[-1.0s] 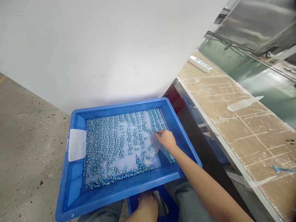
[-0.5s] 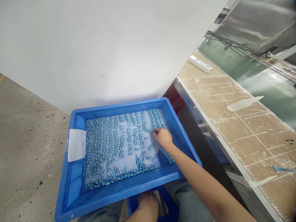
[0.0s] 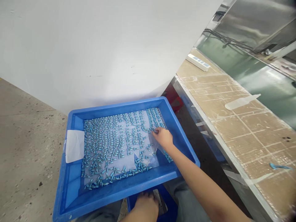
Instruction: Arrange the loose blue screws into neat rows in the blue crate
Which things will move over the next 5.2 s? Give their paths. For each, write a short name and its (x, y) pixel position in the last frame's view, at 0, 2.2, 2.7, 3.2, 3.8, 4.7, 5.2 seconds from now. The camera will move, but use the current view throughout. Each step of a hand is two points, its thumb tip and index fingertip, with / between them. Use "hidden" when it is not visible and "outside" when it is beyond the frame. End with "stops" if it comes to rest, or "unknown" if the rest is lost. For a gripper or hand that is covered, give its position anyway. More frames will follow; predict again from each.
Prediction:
small blue screw: hidden (147, 145) (153, 136) (153, 135) hidden hidden hidden
small blue screw: hidden hidden hidden hidden (151, 153) (153, 138) (154, 138)
right hand: (154, 133)/(156, 132) (149, 146)/(150, 145) (153, 137)/(153, 140) (153, 136)/(154, 136) (154, 155)/(153, 154) (153, 139)/(155, 138) (154, 141)/(155, 134)

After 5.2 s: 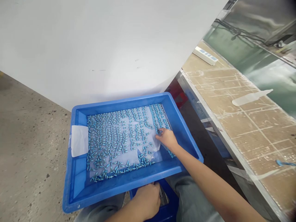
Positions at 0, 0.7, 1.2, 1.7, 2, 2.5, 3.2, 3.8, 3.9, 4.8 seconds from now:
small blue screw: hidden hidden hidden (151, 129) (157, 140) (158, 135) hidden hidden hidden hidden
small blue screw: hidden hidden hidden hidden hidden hidden (149, 142) (158, 141) (158, 138) (158, 134)
right hand: (157, 136)/(159, 130) (159, 136)/(159, 134) (157, 134)/(159, 134) (152, 130)/(152, 131) (158, 141)/(157, 141) (160, 136)/(160, 138) (149, 142)/(154, 146) (159, 140)/(161, 143) (159, 138)/(162, 141) (160, 135)/(161, 138)

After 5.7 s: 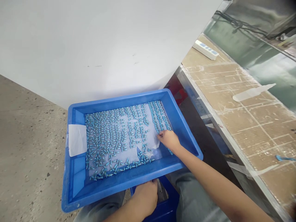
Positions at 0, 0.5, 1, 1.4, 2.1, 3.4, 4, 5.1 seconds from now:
small blue screw: hidden hidden (148, 149) (156, 142) (159, 138) hidden hidden hidden
small blue screw: hidden hidden hidden hidden hidden (145, 132) (160, 143) hidden
right hand: (160, 135)/(161, 139) (158, 137)/(160, 139) (150, 149)/(153, 149) (158, 141)/(160, 143) (160, 138)/(163, 140) (146, 132)/(148, 133) (161, 143)/(161, 146) (148, 146)/(150, 145)

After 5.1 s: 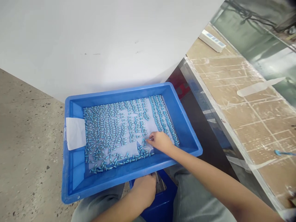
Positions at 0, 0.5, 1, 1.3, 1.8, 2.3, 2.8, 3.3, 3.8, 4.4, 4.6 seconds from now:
small blue screw: (147, 140) (155, 142) (161, 136) hidden hidden hidden hidden hidden hidden hidden hidden
small blue screw: hidden hidden hidden hidden (163, 138) (163, 137) (162, 137) (162, 135) (161, 135) (166, 131) (166, 131)
left hand: (152, 187)/(153, 176) (153, 187)/(155, 177) (155, 187)/(157, 178) (163, 174)/(171, 174) (163, 140)/(162, 138) (162, 137)/(162, 136) (162, 136)/(161, 135) (162, 137)/(162, 132) (161, 136)/(161, 133) (166, 132)/(167, 130) (166, 133)/(167, 130)
right hand: (148, 140)/(150, 139) (157, 141)/(159, 143) (161, 136)/(164, 139) (190, 143)/(188, 143) (209, 191)/(208, 187) (213, 188)/(211, 186) (213, 189)/(212, 187) (213, 188)/(212, 186) (211, 189)/(210, 186) (213, 188)/(212, 186) (214, 188)/(213, 186)

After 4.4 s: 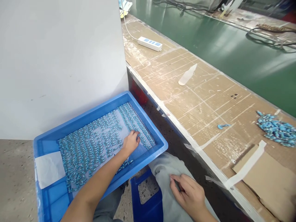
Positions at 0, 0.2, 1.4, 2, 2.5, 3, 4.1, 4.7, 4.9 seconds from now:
small blue screw: hidden hidden hidden hidden hidden hidden (126, 153) (130, 149) (134, 147)
left hand: (138, 137)/(140, 134) (139, 138)/(140, 134) (138, 137)/(138, 132) (136, 138)/(137, 132) (135, 142)/(133, 143) (136, 142)/(134, 144) (125, 155)/(125, 154) (130, 152)/(130, 149) (133, 149)/(133, 149)
right hand: (174, 179)/(171, 178) (174, 179)/(172, 178) (175, 179)/(173, 178) (176, 180)/(173, 178) (174, 180)/(172, 179) (174, 181)/(172, 179) (166, 189)/(164, 189) stops

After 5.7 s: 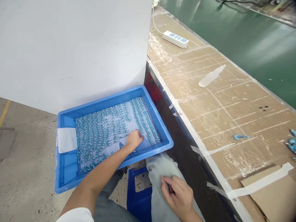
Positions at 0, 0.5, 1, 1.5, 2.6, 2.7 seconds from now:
small blue screw: hidden hidden hidden (133, 141) (141, 138) (141, 138)
left hand: (142, 138)/(141, 136) (143, 137)/(140, 137) (127, 137)/(127, 136) (134, 144)/(132, 140) (139, 142)/(141, 139) (140, 142)/(141, 140)

